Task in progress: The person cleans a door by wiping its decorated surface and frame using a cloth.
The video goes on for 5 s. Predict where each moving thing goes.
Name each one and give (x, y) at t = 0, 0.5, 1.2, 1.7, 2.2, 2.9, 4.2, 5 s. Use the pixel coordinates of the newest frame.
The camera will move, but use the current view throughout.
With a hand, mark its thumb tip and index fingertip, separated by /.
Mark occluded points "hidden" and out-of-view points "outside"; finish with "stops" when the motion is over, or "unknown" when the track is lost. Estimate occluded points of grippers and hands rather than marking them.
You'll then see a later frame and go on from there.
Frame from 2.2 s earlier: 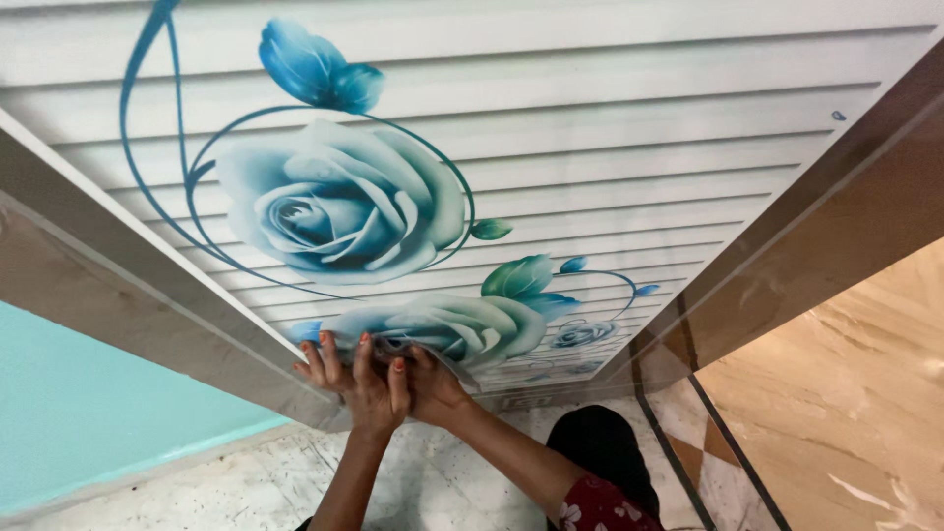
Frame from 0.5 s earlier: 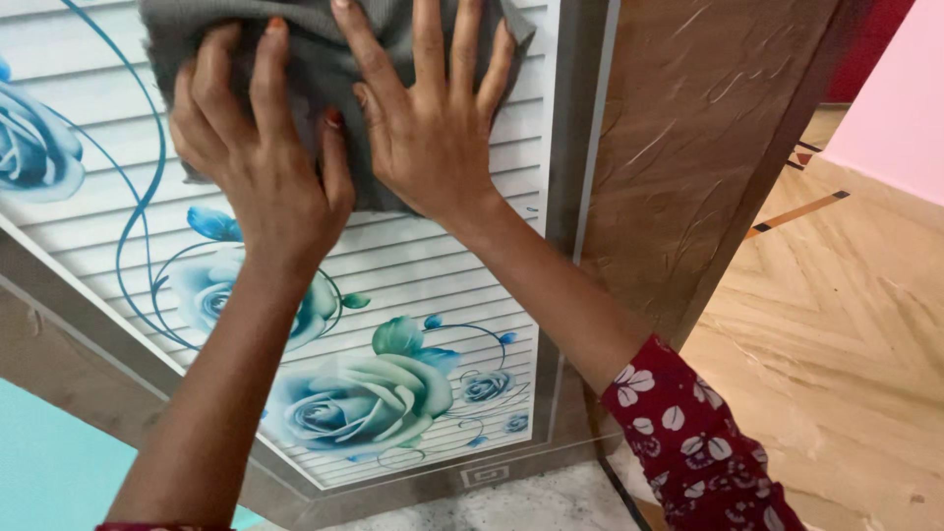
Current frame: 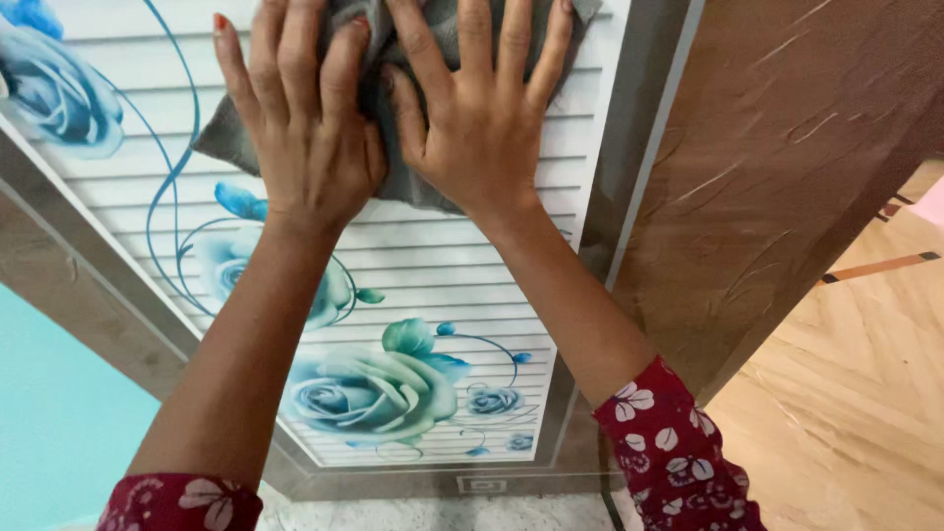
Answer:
gray cleaning cloth: (386, 89) (388, 145) (389, 84) (376, 35) (374, 66) (374, 251) (550, 12) (530, 126)
left hand: (353, 82)/(354, 28) (331, 87)/(309, 58) (363, 35)/outside outside outside (383, 262)/(351, 199) outside (533, 131)/(520, 53)
right hand: (395, 66)/outside (399, 125)/(366, 67) (398, 71)/outside (399, 29)/outside (392, 44)/outside (370, 259)/(369, 207) outside (537, 125)/(563, 44)

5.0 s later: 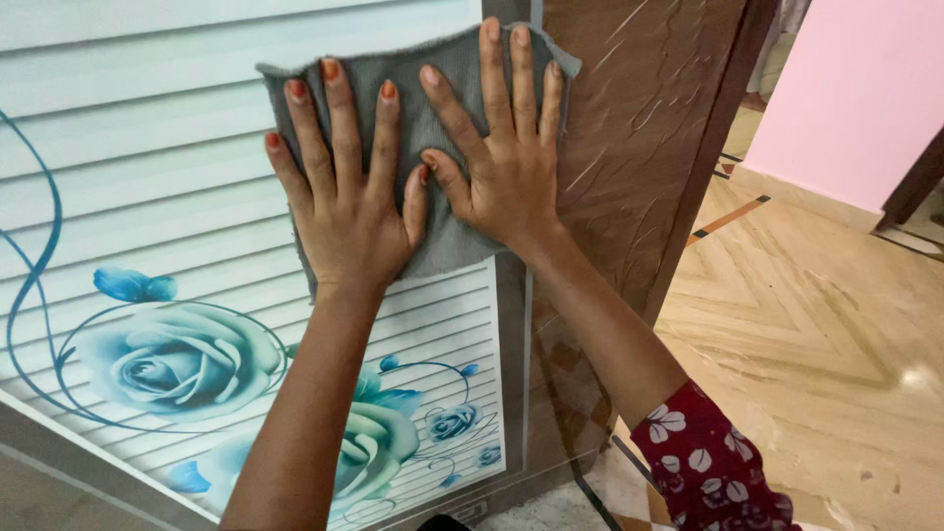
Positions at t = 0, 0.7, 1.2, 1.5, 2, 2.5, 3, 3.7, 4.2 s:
gray cleaning cloth: (417, 155) (456, 381) (296, 299) (82, 72) (29, 162) (116, 350) (311, 510) (441, 114) (570, 95)
left hand: (421, 158)/(389, 90) (446, 381)/(436, 349) (301, 297)/(244, 256) (65, 64)/outside outside (105, 357)/(4, 321) (315, 505)/(261, 494) (453, 114)/(397, 12) (595, 109)/(578, 7)
right hand: (423, 152)/(426, 76) (456, 368)/(455, 337) (306, 307)/(272, 266) (76, 65)/outside (43, 162)/outside (129, 350)/(51, 307) (329, 499)/(290, 490) (470, 100)/(441, 11) (586, 86)/(606, 2)

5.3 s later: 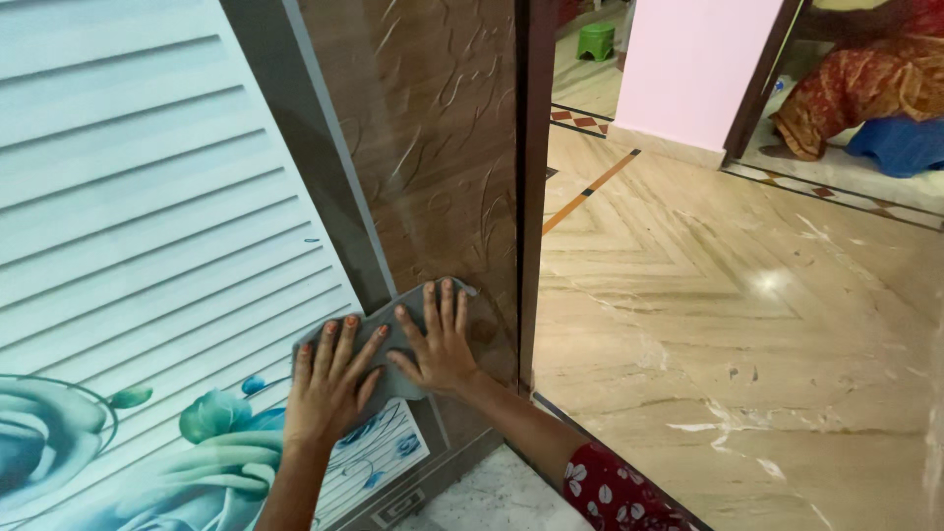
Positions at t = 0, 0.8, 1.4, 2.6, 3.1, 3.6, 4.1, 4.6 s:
gray cleaning cloth: (383, 351) (12, 129) (58, 186) (286, 488) outside outside outside outside
left hand: (382, 374)/(382, 330) outside (63, 196)/outside (282, 491)/(255, 464) outside outside outside outside
right hand: (391, 354)/(400, 309) (28, 111)/outside (87, 167)/(51, 97) (299, 476)/(270, 456) outside outside outside outside

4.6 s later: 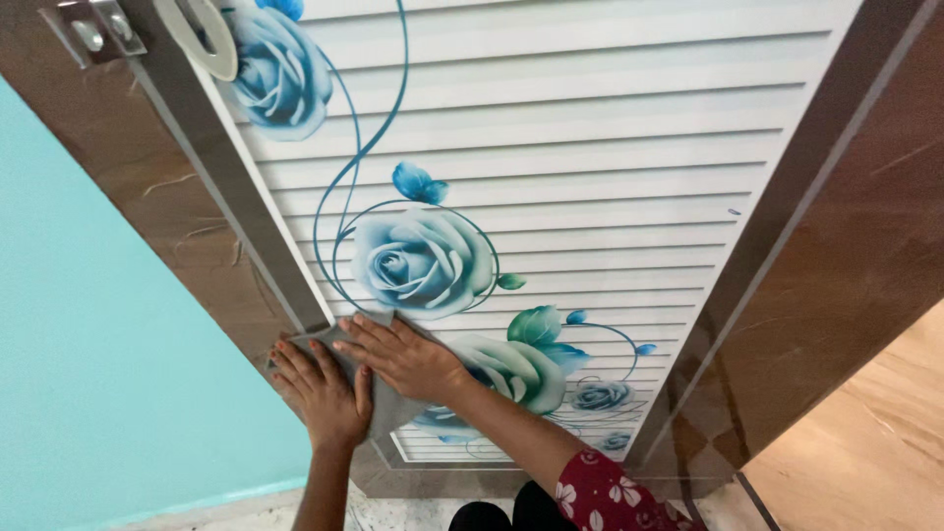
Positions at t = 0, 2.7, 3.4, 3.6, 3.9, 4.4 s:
gray cleaning cloth: (369, 372) outside (870, 259) (819, 302) (722, 365) (595, 391)
left hand: (368, 368)/(313, 340) outside (861, 307)/outside (810, 341)/(879, 280) (705, 392)/(755, 355) (574, 404)/(598, 373)
right hand: (376, 369)/(341, 338) outside (908, 273)/outside (838, 313)/(898, 283) (724, 375)/(773, 358) (593, 393)/(632, 368)

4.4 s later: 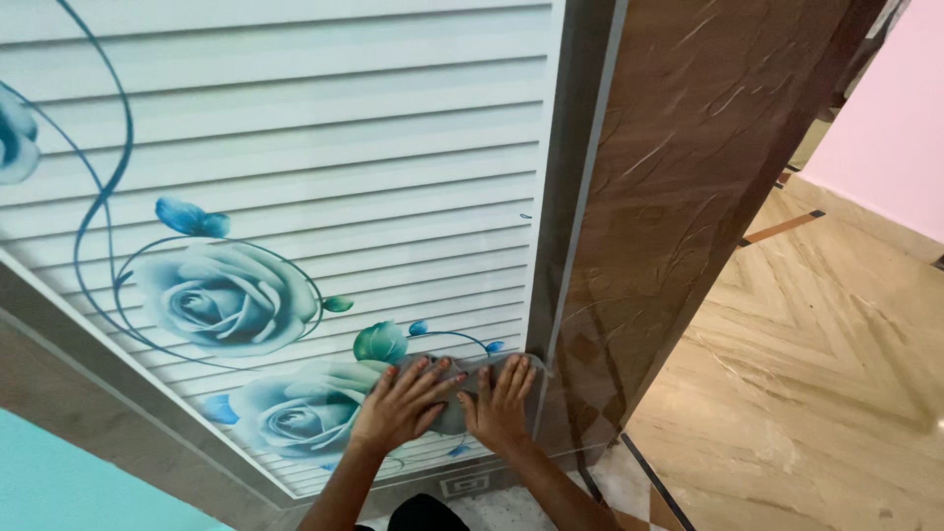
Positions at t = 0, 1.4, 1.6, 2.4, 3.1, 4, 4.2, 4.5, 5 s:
gray cleaning cloth: (460, 392) hidden hidden (346, 138) (351, 207) (361, 310) (368, 330) (386, 360) (395, 407)

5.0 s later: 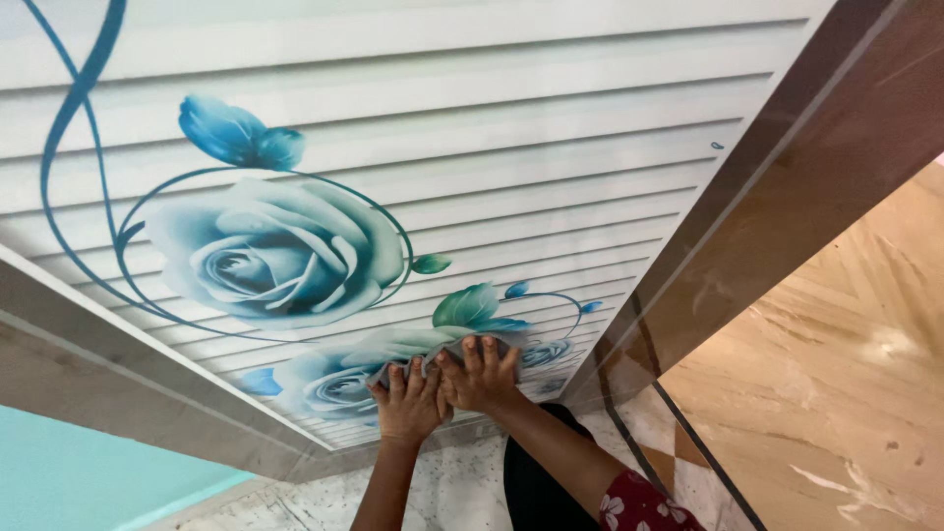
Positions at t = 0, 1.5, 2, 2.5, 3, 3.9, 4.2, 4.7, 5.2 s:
gray cleaning cloth: (440, 366) (375, 381) (443, 385) (504, 368) (506, 338) (335, 383) (324, 398) (380, 409) (447, 397)
left hand: (442, 386)/(435, 355) (397, 388)/(342, 372) (455, 386)/(415, 362) (496, 393)/(459, 362) (510, 354)/(505, 323) (347, 383)/(327, 358) (319, 404)/(285, 377) (395, 413)/(353, 387) (452, 400)/(415, 383)
right hand: (443, 376)/(440, 353) (357, 403)/(333, 382) (424, 400)/(394, 394) (484, 391)/(460, 373) (511, 352)/(500, 326) (343, 395)/(335, 366) (322, 407)/(298, 384) (381, 424)/(341, 408) (453, 427)/(416, 402)

